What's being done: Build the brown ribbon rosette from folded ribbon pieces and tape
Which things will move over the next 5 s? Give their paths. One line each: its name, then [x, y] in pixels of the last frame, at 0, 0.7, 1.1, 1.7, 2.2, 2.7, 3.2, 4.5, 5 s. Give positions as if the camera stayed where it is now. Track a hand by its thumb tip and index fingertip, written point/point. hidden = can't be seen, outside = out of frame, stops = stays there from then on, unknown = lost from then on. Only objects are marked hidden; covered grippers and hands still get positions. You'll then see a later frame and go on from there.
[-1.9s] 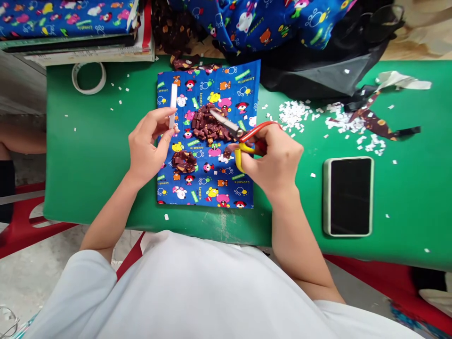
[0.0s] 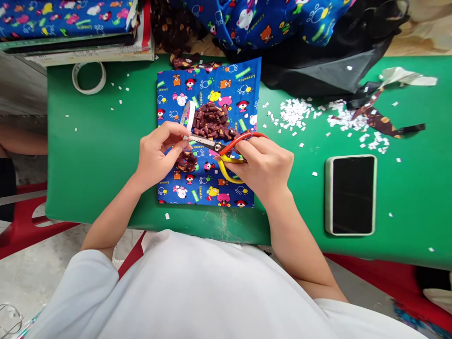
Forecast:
scissors with red and yellow handles: [221, 152] [235, 140] [267, 122] [263, 125] stops
thin white tape roll: [188, 120] [168, 111] [160, 116] stops
folded brown ribbon piece: [228, 151] [228, 151] [228, 151] [229, 151] [214, 159] [210, 160] [207, 163] [211, 161] [208, 163]
left hand: [188, 144]/[188, 138] [174, 131]/[179, 130] [176, 133]/[179, 132] [198, 150]/[200, 153] [204, 164]/[206, 162] [201, 164]/[203, 161] [198, 164]/[202, 165] [208, 167]/[205, 166] [206, 162]/[203, 169]
right hand: [227, 149]/[236, 156] [230, 144]/[243, 151] [259, 130]/[270, 131] [229, 149]/[229, 153] [210, 164]/[218, 158] [210, 165]/[215, 160] [213, 168]/[212, 167] [214, 162]/[214, 166] [210, 166]/[213, 174]

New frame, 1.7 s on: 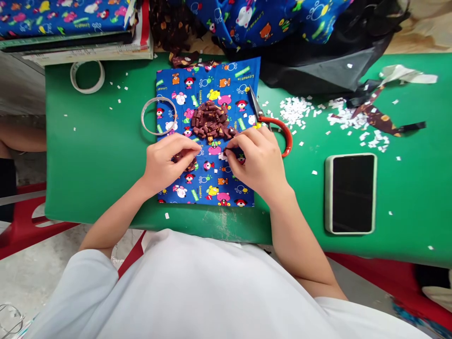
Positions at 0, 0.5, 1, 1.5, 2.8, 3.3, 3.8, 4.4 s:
folded brown ribbon piece: [228, 150] [213, 158] [209, 159] [207, 162] [211, 160] [207, 162] hidden hidden
left hand: [197, 149]/[199, 152] [204, 163]/[206, 161] [201, 163]/[203, 160] [198, 163]/[202, 164] [207, 166]/[204, 165] [205, 162]/[202, 168] [206, 168]/[203, 172] [208, 170]/[205, 175]
right hand: [228, 149]/[228, 152] [209, 164]/[217, 157] [209, 164]/[215, 160] [212, 168]/[212, 166] [213, 161]/[213, 166] [209, 165]/[212, 173] [208, 167]/[217, 182] [211, 167]/[217, 182]

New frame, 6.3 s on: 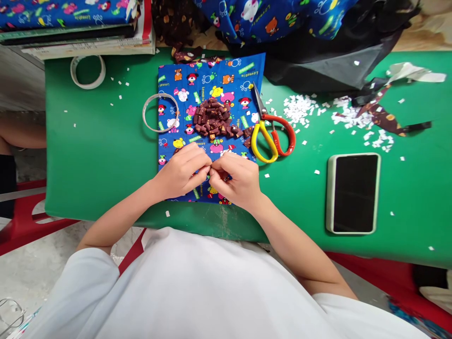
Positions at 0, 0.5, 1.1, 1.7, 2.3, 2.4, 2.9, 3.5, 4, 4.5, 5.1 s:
folded brown ribbon piece: [211, 169] [210, 169] [209, 169] [209, 162] [203, 161] [203, 161] [191, 161] [190, 158] [191, 157] hidden hidden
left hand: [209, 167]/[206, 175] [207, 167]/[205, 176] [206, 167]/[202, 175] [190, 142]/[187, 148] [196, 151]/[196, 156] [198, 154]/[198, 158] [187, 144]/[186, 149] [187, 148]/[184, 153] [186, 151]/[187, 157] stops
right hand: [213, 168]/[215, 180] [212, 170]/[215, 181] [211, 171]/[215, 181] [212, 166]/[216, 173] [210, 166]/[203, 169] [209, 167]/[202, 170] [200, 159]/[193, 165] [197, 158]/[193, 163] [200, 156]/[199, 163] [194, 158]/[191, 160] [194, 158]/[194, 163]

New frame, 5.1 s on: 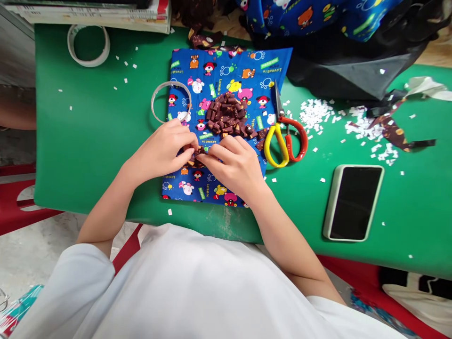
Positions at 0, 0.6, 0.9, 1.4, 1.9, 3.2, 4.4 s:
scissors with red and yellow handles: [282, 122] [282, 122] [282, 122] [280, 123] [279, 123] [239, 142] [235, 144]
thin white tape roll: [171, 103] [171, 103] [171, 103] [171, 103] [172, 100] [201, 99] [211, 109]
left hand: [194, 148]/[195, 154] [192, 153]/[196, 159] [196, 152]/[197, 147] [197, 150]/[200, 140] [184, 123]/[179, 114] [198, 133]/[199, 117] [204, 136]/[199, 118]
right hand: [203, 155]/[202, 160] [219, 157]/[208, 155] [235, 149]/[224, 150] [269, 130]/[278, 122] [272, 132]/[281, 129] [226, 150]/[244, 142] [225, 146]/[244, 142]

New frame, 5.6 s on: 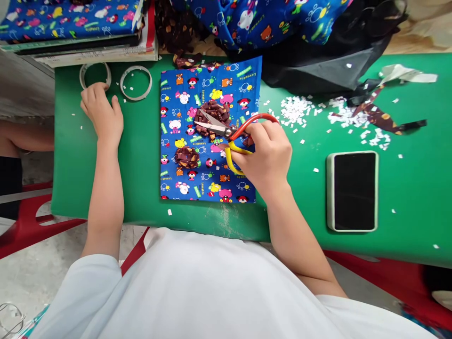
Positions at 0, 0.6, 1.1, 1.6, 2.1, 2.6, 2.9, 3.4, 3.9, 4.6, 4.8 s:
scissors with red and yellow handles: [232, 137] [232, 136] [246, 135] [279, 128] [267, 135] [260, 133] [254, 135] [250, 131] [252, 126] [251, 135] [226, 146]
thicker white tape roll: [95, 75] [100, 96] [173, 98] [212, 140] [209, 146] [219, 150] [217, 158] [218, 155] [219, 152] [194, 126] [190, 122]
left hand: [118, 94]/[107, 90] [114, 94]/[107, 101] [157, 129]/[161, 127] [197, 166]/[195, 174] [194, 161]/[199, 165] [198, 167]/[213, 174] [193, 179]/[193, 171] [197, 173]/[201, 157] [200, 168]/[197, 157] [187, 146]/[183, 136] [186, 142]/[181, 133]
right hand: [224, 141]/[238, 137] [227, 142]/[239, 137] [221, 143]/[243, 146] [237, 153]/[243, 152] [236, 160]/[238, 161] [254, 152]/[244, 161] [250, 154]/[234, 160] [241, 144]/[239, 153] [239, 138]/[243, 149] [223, 153]/[247, 147] [214, 159]/[229, 146]

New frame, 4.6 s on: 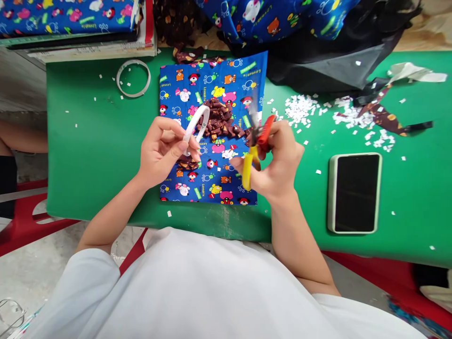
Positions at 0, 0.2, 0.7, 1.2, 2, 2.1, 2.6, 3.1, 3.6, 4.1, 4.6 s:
scissors with red and yellow handles: [256, 137] [228, 147] [222, 151] [222, 152] [223, 151] [224, 152] [254, 124] [276, 120] [270, 120] [272, 123] [272, 123]
thicker white tape roll: [196, 130] [192, 125] [191, 123] [192, 122] [191, 124] [191, 126] [149, 109] [150, 117] stops
folded brown ribbon piece: hidden hidden hidden hidden hidden hidden hidden [251, 142] [251, 142] [250, 142] [223, 153]
left hand: [188, 148]/[184, 137] [187, 144]/[181, 134] [190, 147]/[187, 132] [190, 146]/[192, 134] [189, 147]/[191, 137] [189, 147]/[189, 139] [166, 123]/[166, 124] [171, 127]/[173, 128] [187, 139]/[186, 140] [191, 142]/[192, 143] [203, 158]/[205, 158]
right hand: [225, 156]/[250, 149] [215, 161]/[230, 147] [215, 157]/[231, 147] [218, 155]/[235, 152] [223, 150]/[241, 160] [225, 150]/[242, 160] [252, 135]/[260, 138] [270, 129]/[280, 132] [272, 128]/[269, 128] [254, 143]/[252, 144] [222, 154]/[223, 152]

